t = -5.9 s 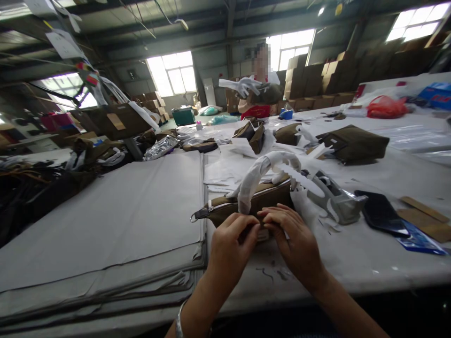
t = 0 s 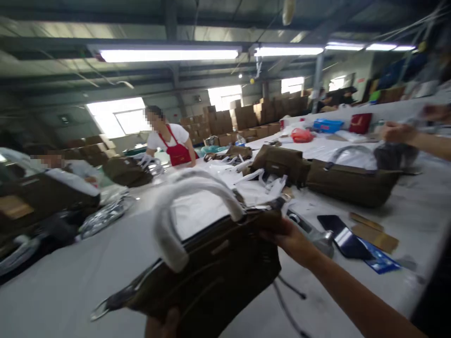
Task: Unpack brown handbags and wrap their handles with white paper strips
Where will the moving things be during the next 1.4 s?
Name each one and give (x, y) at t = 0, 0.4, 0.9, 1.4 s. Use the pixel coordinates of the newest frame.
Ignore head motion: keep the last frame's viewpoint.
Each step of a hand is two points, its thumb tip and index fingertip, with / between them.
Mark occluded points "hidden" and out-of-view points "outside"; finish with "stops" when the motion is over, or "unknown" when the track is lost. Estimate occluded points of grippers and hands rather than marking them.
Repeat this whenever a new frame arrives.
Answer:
brown handbag with white-wrapped handles: (211, 277) (237, 301) (256, 309) outside
right hand: (258, 233)/(252, 220) (283, 265)/(276, 247) (303, 290)/(288, 269) (350, 313)/(338, 270)

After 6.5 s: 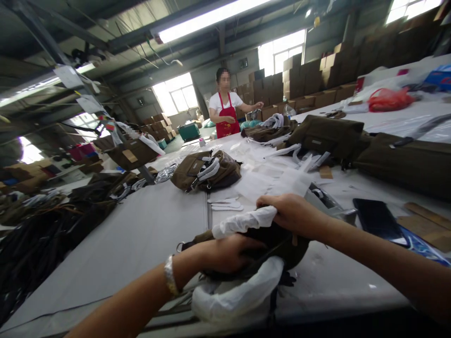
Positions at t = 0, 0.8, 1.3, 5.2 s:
brown handbag with white-wrapped handles: (250, 255) (268, 242) (261, 244) (307, 233)
coiled dark shoulder strap: hidden (197, 199) (217, 216) (233, 235)
left hand: (256, 262)/(267, 248) (175, 184)/(180, 184) (215, 189)/(215, 198) (183, 245)/(176, 234)
right hand: (270, 211)/(260, 211) (276, 224)/(260, 229) (277, 222)/(266, 227) unknown

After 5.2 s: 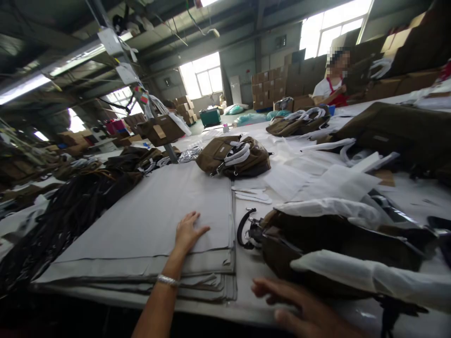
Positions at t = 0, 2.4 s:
large white paper sheet: (155, 216) (176, 191)
brown handbag with white-wrapped handles: (233, 157) (260, 145)
left hand: (207, 226)/(200, 214) (244, 154)/(243, 153)

